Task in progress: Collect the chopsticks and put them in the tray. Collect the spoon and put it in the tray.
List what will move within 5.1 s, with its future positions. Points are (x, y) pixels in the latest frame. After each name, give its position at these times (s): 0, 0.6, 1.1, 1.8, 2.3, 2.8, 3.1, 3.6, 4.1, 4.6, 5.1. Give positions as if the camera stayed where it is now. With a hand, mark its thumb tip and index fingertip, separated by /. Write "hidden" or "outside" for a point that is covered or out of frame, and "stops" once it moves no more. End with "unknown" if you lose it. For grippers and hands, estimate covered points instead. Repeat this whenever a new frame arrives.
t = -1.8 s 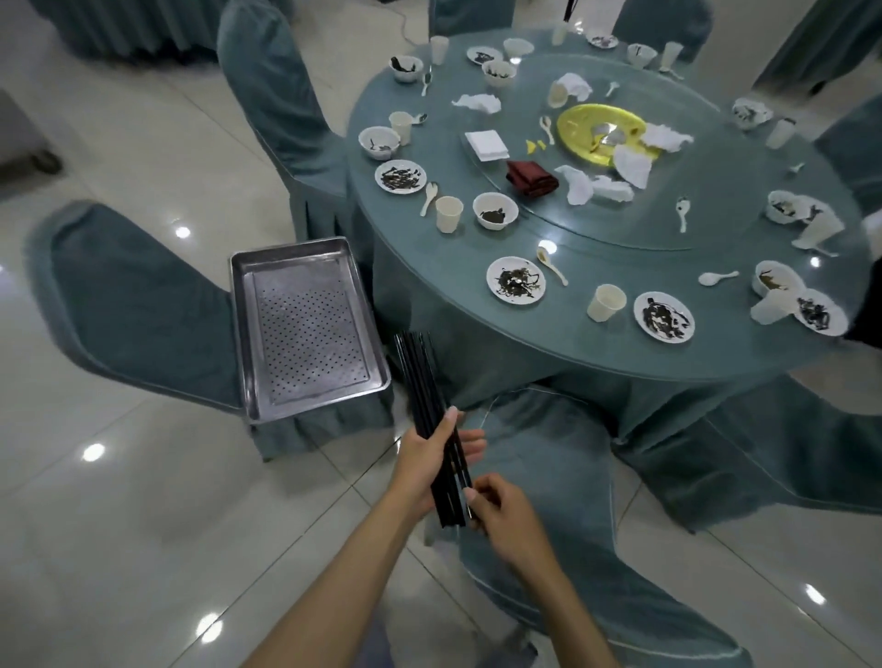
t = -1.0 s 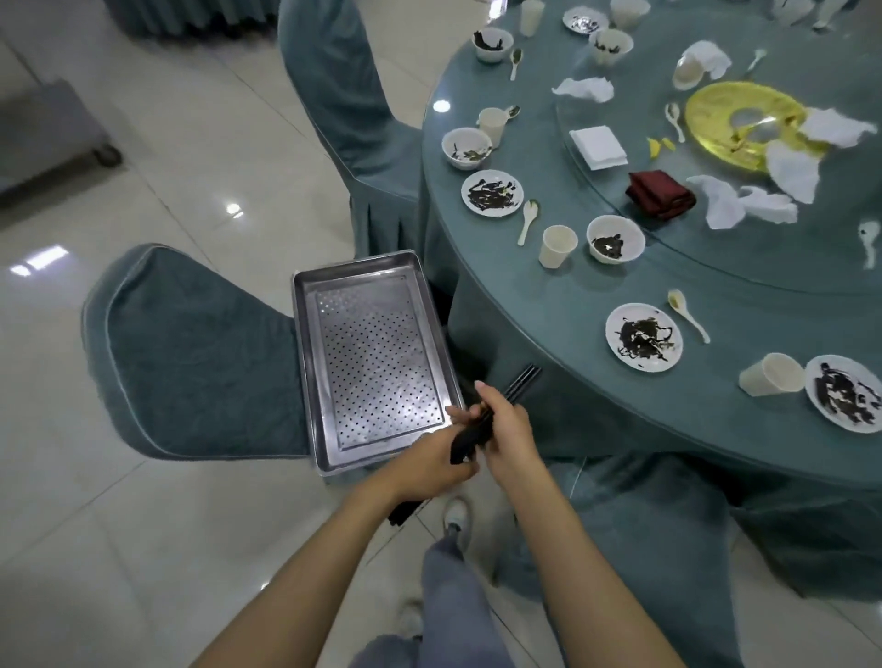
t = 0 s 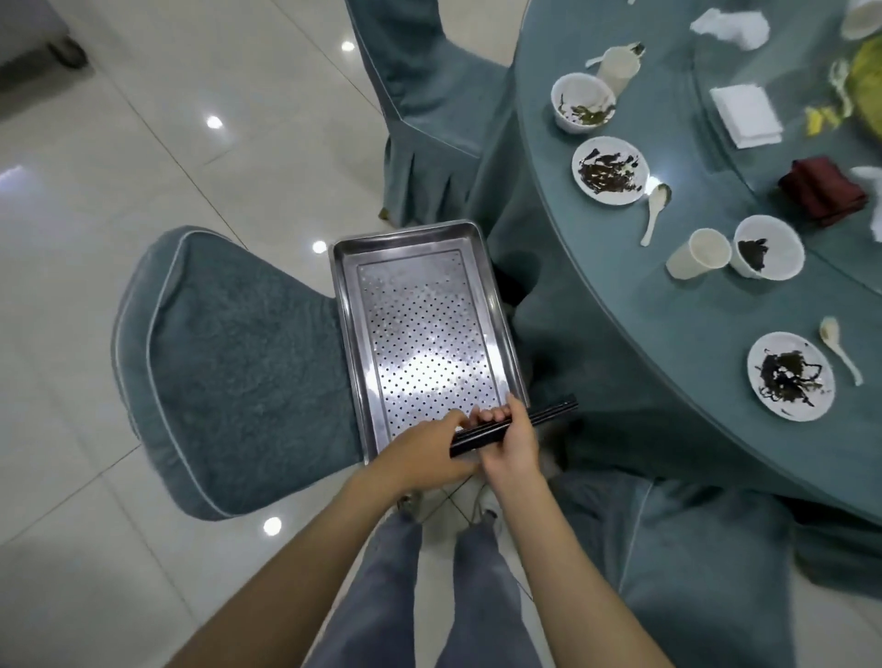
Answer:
bundle of black chopsticks: (482, 434) (462, 434) (465, 443) (461, 449) (458, 449) (461, 448) (469, 449) (483, 447) stops
white soup spoon: (839, 348) (839, 348) (839, 348) (839, 348) (839, 348) (839, 348) (839, 348) (839, 348) (839, 348) (833, 341) (818, 340)
left hand: (480, 463)/(472, 431) (451, 442)/(446, 429) (460, 454)/(454, 437) (441, 488)/(449, 453) (449, 472)/(449, 442) (446, 469)/(450, 439) (453, 466)/(453, 439) (548, 417)/(543, 398) (660, 364)/(647, 353) (739, 318)/(736, 310) (784, 299)/(768, 296)
right hand: (501, 395)/(506, 417) (502, 440)/(487, 448) (498, 440)/(477, 442) (470, 465)/(481, 436) (470, 469)/(475, 436) (469, 473)/(477, 441) (497, 484)/(497, 458) (678, 470)/(679, 459) (856, 437)/(844, 437) (880, 368)/(873, 353) (866, 357)/(859, 357)

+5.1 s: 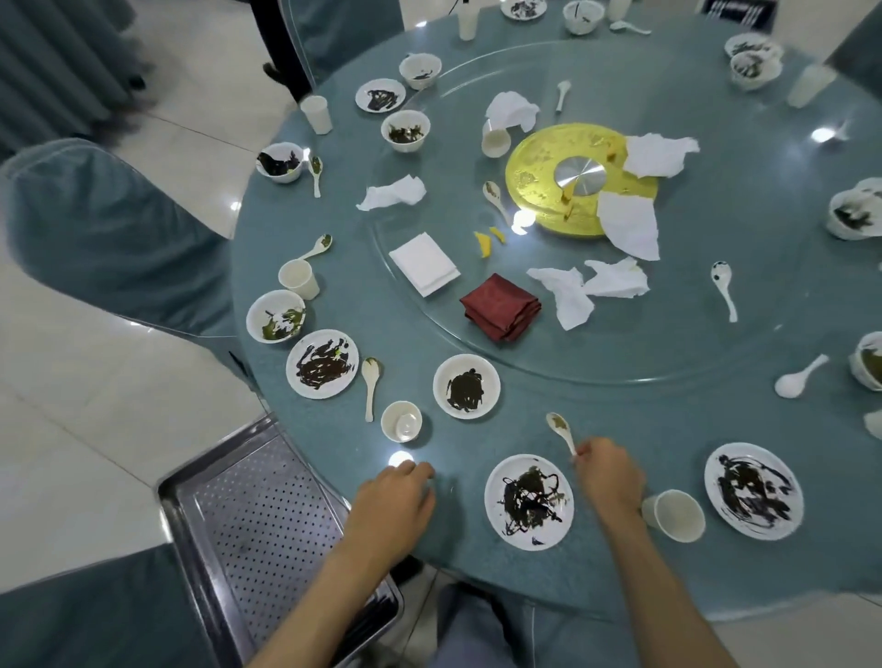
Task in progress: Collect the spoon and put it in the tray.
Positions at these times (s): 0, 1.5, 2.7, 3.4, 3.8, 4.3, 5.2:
white soup spoon: (564, 432) (295, 529) outside hidden hidden hidden hidden
white soup spoon: (371, 387) (370, 384) outside outside outside outside outside
left hand: (432, 482)/(434, 471) (295, 535)/(313, 535) outside outside outside outside outside
right hand: (579, 458)/(578, 457) (366, 395)/(382, 389) outside outside outside outside (11, 405)/(19, 407)

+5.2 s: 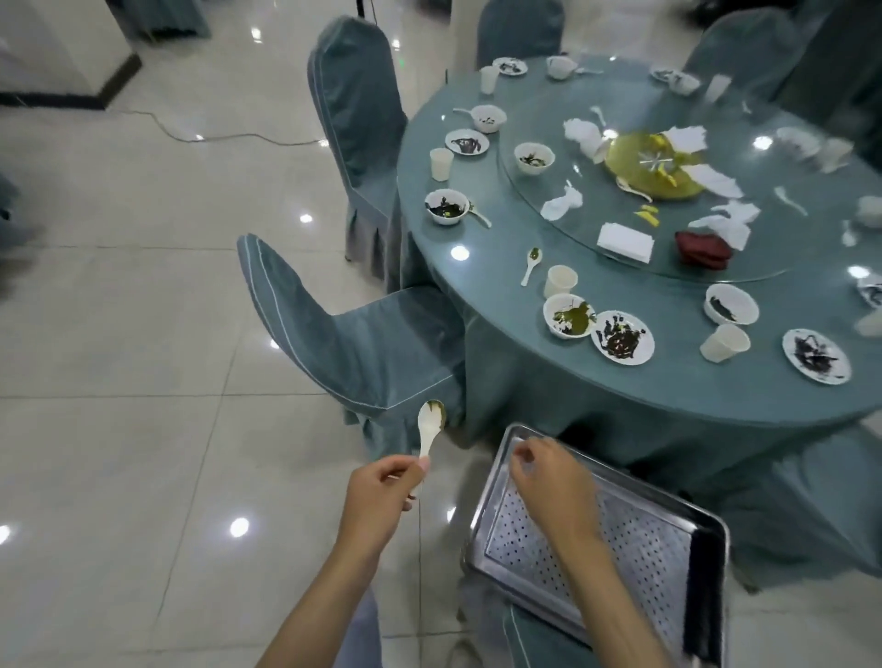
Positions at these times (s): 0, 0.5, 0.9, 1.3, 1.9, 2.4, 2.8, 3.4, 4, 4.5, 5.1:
white soup spoon: (427, 435) (383, 316) (406, 252) (412, 229) (371, 220) (306, 184) hidden hidden hidden hidden hidden
white soup spoon: (531, 264) (531, 264) (531, 264) (531, 264) (448, 241) (321, 195) (327, 182) (346, 144) (347, 115) (391, 111) (434, 116)
left hand: (425, 458)/(427, 463) (381, 331)/(384, 339) (403, 264)/(402, 270) (409, 238)/(409, 245) (363, 229)/(366, 234) (303, 187)/(304, 187) (305, 174)/(316, 190) (330, 141)/(335, 149) (328, 101)/(335, 110) (375, 103)/(378, 108) (423, 110)/(425, 114)
right hand: (513, 455)/(513, 457) (483, 353)/(484, 363) (498, 283)/(503, 285) (518, 273)/(523, 280) (427, 249)/(423, 255) (291, 205)/(289, 211) (298, 186)/(296, 197) (343, 144)/(340, 153) (336, 108)/(334, 110) (425, 142)/(423, 139) (478, 220)/(482, 220)

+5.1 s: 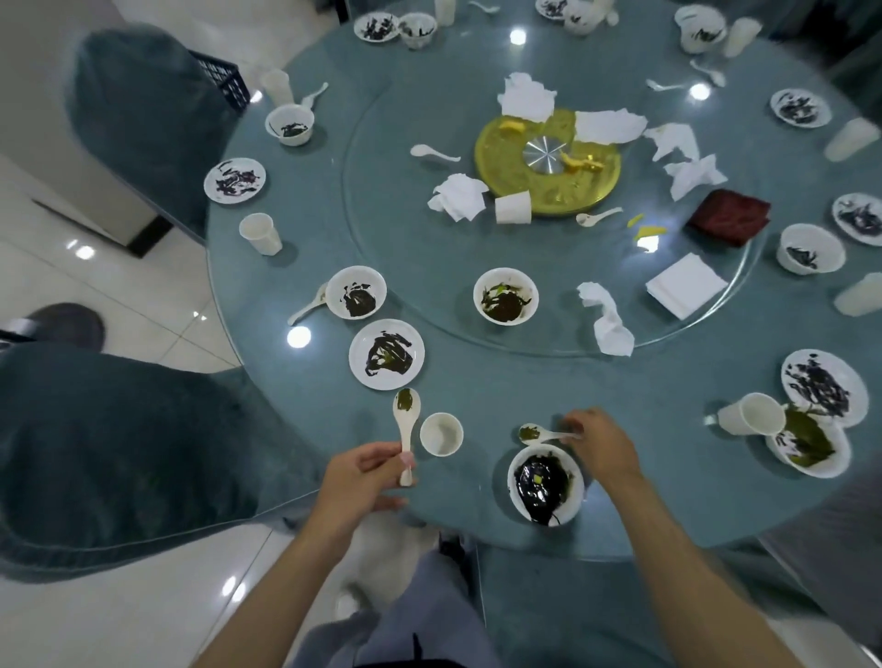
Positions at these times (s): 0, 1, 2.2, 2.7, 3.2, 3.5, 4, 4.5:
white soup spoon: (405, 430) (235, 425) hidden hidden hidden hidden hidden hidden
white soup spoon: (546, 434) (253, 403) (176, 336) (141, 324) (21, 351) outside hidden hidden
white soup spoon: (311, 303) (311, 303) (311, 303) (311, 300) (155, 328) outside outside outside
left hand: (409, 458)/(407, 454) (244, 451)/(250, 441) (168, 355)/(186, 355) (133, 344)/(148, 342) (1, 375)/(26, 372) outside outside outside
right hand: (565, 440)/(563, 432) (261, 426)/(269, 441) (281, 318)/(281, 321) (295, 315)/(291, 323) (133, 351)/(140, 357) outside outside outside

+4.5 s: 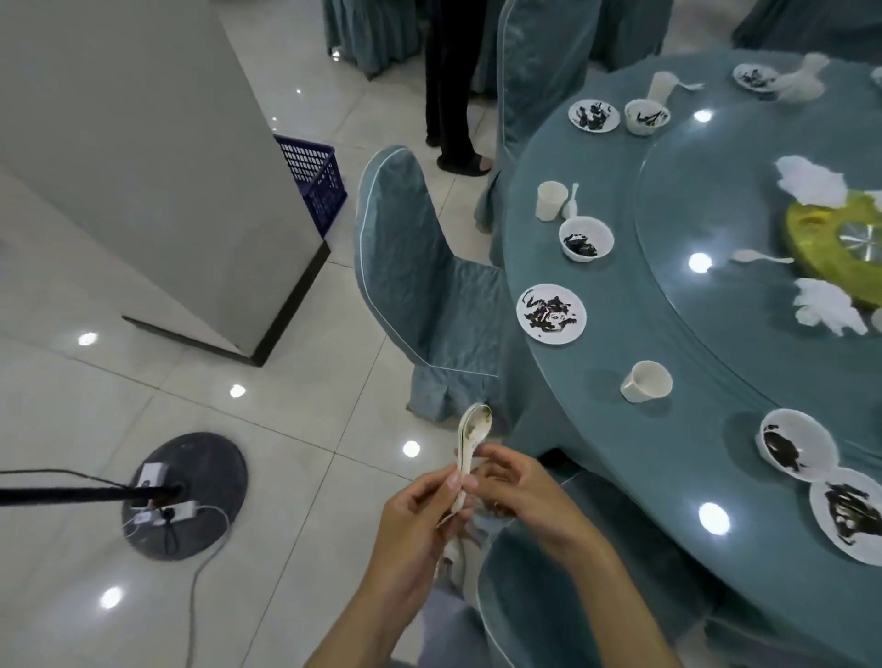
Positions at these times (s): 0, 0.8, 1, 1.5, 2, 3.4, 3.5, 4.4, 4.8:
white soup spoon: (469, 448) (351, 229) (343, 185) (409, 111) (466, 75) (573, 55) (572, 51) outside outside
white soup spoon: (571, 201) (571, 201) (571, 201) (571, 201) (571, 201) (570, 193) (570, 190) outside outside
left hand: (460, 480)/(469, 470) (341, 236)/(345, 245) (334, 194)/(338, 202) (399, 115)/(402, 125) (453, 79)/(456, 84) (560, 55)/(558, 60) (559, 52)/(558, 56) outside outside
right hand: (458, 478)/(458, 456) (349, 231)/(344, 245) (368, 194)/(358, 204) (467, 167)/(461, 166) (478, 138)/(473, 131) (577, 182)/(578, 192) (579, 177)/(580, 189) outside outside

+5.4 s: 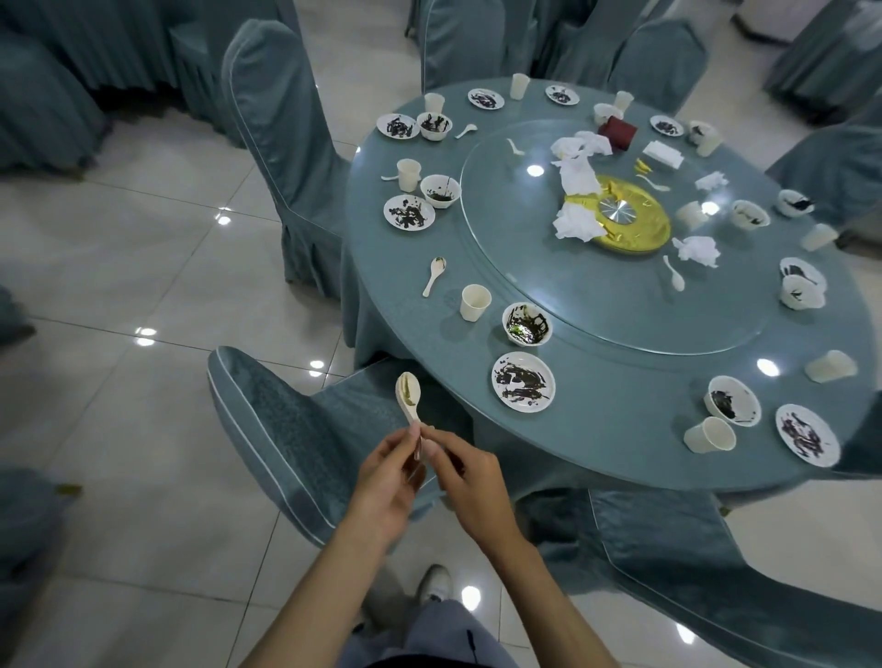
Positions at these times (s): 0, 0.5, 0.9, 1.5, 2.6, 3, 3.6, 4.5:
white soup spoon: (411, 408) (489, 406) (557, 335) (588, 293) (520, 326) (439, 382) (430, 369) hidden
white soup spoon: (674, 274) (674, 274) (674, 274) (674, 271) (578, 297) (485, 383) (451, 376) (310, 312)
left hand: (418, 428)/(426, 430) (492, 435)/(492, 430) (567, 353)/(558, 350) (601, 308)/(594, 309) (535, 343)/(527, 343) (450, 403)/(445, 401) (436, 394)/(435, 389) (280, 323)/(289, 325)
right hand: (426, 445)/(417, 422) (482, 405)/(472, 419) (602, 332)/(595, 337) (676, 288)/(678, 279) (580, 297)/(585, 297) (502, 385)/(483, 378) (448, 377)/(450, 376) (298, 302)/(289, 315)

